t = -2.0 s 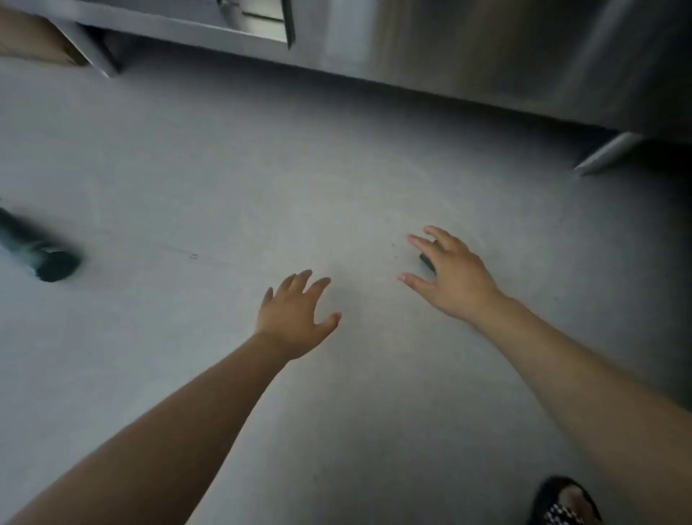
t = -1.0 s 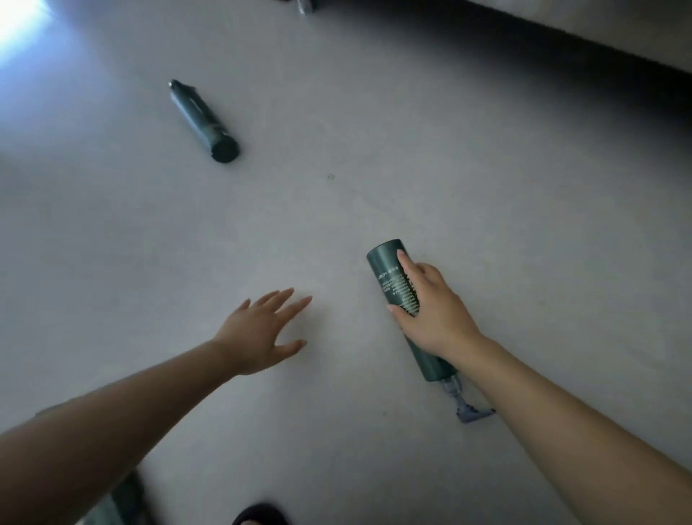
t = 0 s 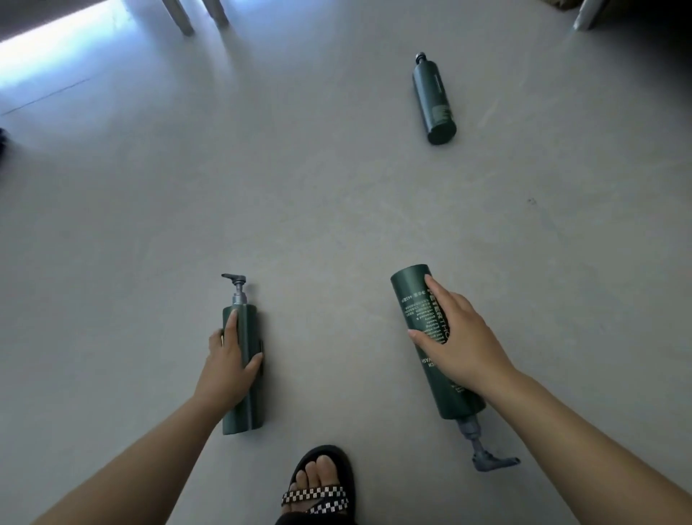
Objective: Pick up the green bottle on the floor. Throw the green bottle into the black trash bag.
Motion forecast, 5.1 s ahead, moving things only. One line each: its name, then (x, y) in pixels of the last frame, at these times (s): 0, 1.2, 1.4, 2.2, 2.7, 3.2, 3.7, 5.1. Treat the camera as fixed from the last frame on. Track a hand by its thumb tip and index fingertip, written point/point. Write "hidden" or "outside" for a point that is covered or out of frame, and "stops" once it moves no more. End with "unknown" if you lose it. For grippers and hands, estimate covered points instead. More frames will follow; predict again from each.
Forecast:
green pump bottle with white lettering: (438, 341) hidden hidden hidden hidden hidden hidden outside
green pump bottle: (241, 368) hidden hidden hidden hidden hidden hidden outside

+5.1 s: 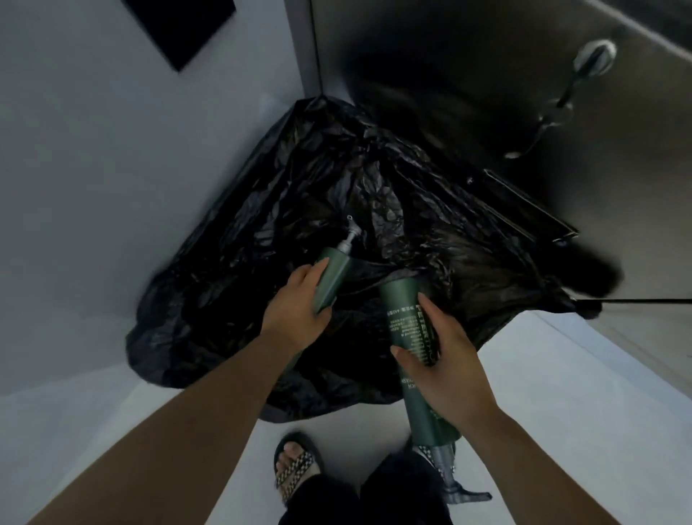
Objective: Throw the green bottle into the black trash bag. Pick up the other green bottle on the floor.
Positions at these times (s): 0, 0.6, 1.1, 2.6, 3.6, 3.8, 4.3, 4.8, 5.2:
green pump bottle with white lettering: (417, 357) (383, 318) (368, 304) stops
green pump bottle: (320, 292) (306, 299) (317, 288) stops
left hand: (331, 305)/(322, 253) (301, 309)/(290, 266) (297, 333)/(253, 58) unknown
right hand: (394, 346)/(421, 290) (363, 299)/(396, 251) unknown

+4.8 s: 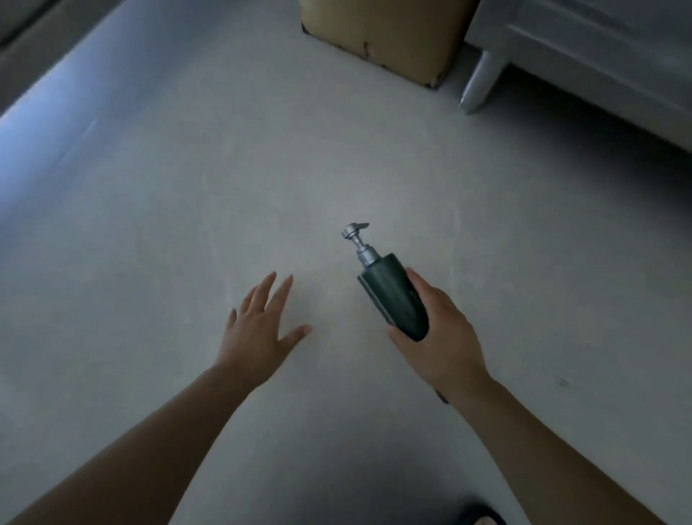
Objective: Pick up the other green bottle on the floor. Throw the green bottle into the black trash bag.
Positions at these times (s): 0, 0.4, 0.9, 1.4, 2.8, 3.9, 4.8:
green pump bottle: (409, 319) hidden hidden hidden hidden outside outside

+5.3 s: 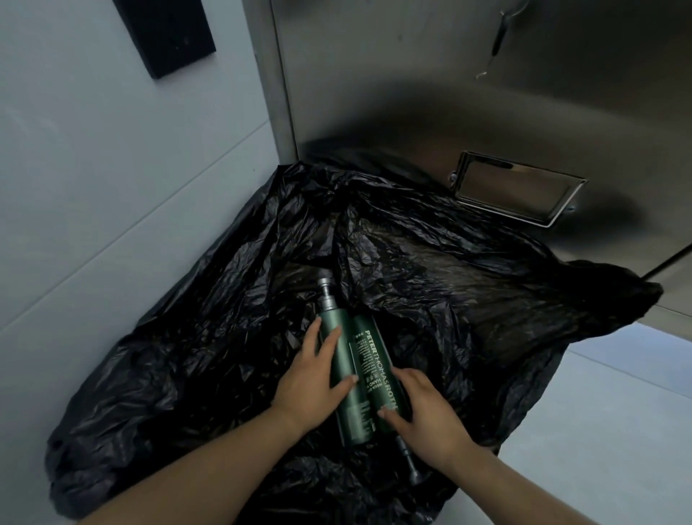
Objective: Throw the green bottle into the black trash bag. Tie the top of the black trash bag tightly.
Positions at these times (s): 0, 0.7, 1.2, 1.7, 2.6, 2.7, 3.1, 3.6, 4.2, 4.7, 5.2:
green pump bottle with white lettering: (378, 373) (388, 362) (360, 336) stops
green pump bottle: (346, 376) (342, 369) (302, 366) (286, 357) (283, 363) stops
black trash bag: (330, 352) (330, 352) (330, 352) (330, 352) (330, 352) (348, 319) (330, 307) (312, 327) (313, 338) (305, 341) (312, 337)
left hand: (358, 373)/(338, 320) (359, 364)/(330, 300) (319, 361)/(290, 294) (307, 356)/(289, 320) (505, 323)/(485, 275) (487, 325)/(469, 279) (476, 258)/(470, 219) (328, 243)/(339, 232) (196, 287)/(198, 285) (161, 306)/(165, 301) (163, 388)/(173, 336)
right hand: (377, 405)/(389, 358) (374, 417)/(391, 361) (359, 375)/(368, 329) (360, 343)/(365, 299) (590, 295)/(625, 275) (574, 292)/(607, 267) (499, 278)/(506, 270) (323, 317)/(349, 215) (222, 322)/(211, 278) (228, 299)/(220, 281) (251, 301)/(245, 281)

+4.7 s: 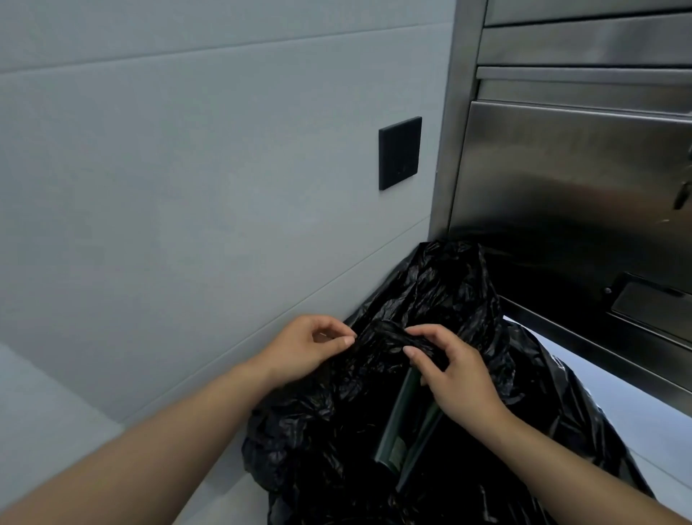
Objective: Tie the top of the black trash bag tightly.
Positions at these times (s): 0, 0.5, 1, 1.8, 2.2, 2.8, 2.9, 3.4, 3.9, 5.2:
black trash bag: (427, 406) (431, 405) (432, 409) (431, 420) (430, 415) (436, 403) (436, 406) (441, 408) (456, 408) (473, 395)
left hand: (352, 341)/(357, 338) (329, 404)/(340, 366) (380, 340)/(390, 325) (406, 395)/(416, 369) (374, 363)/(381, 351) (409, 318)/(417, 301) (425, 332)/(433, 313) (446, 339)/(449, 325) (453, 345)/(452, 331) (565, 347)/(563, 339)
right hand: (404, 349)/(404, 334) (420, 356)/(420, 339) (457, 335)/(459, 320) (495, 344)/(499, 330) (499, 341)/(503, 325) (499, 325)/(504, 313) (485, 324)/(490, 312) (480, 321)/(487, 310) (542, 302)/(549, 293) (582, 281)/(594, 269)

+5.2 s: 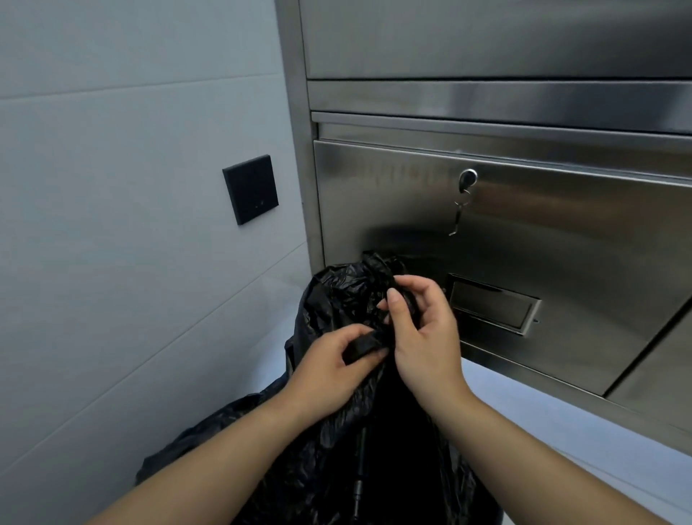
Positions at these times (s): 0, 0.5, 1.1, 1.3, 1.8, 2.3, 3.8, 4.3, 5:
black trash bag: (351, 406) (359, 412) (359, 418) (358, 417) (355, 411) (358, 412) (362, 427) (357, 423) (356, 425)
left hand: (389, 349)/(390, 342) (403, 347)/(409, 337) (407, 374)/(415, 319) (386, 367)/(404, 320) (359, 320)/(366, 290) (359, 314)/(367, 299) (393, 344)/(390, 321) (366, 329)/(366, 313) (370, 361)/(377, 347)
right hand: (390, 291)/(391, 281) (408, 281)/(410, 272) (429, 277)/(430, 273) (424, 291)/(425, 284) (409, 304)/(411, 299) (391, 323)/(395, 310) (398, 313)/(400, 316) (383, 360)/(388, 310) (373, 362)/(370, 314)

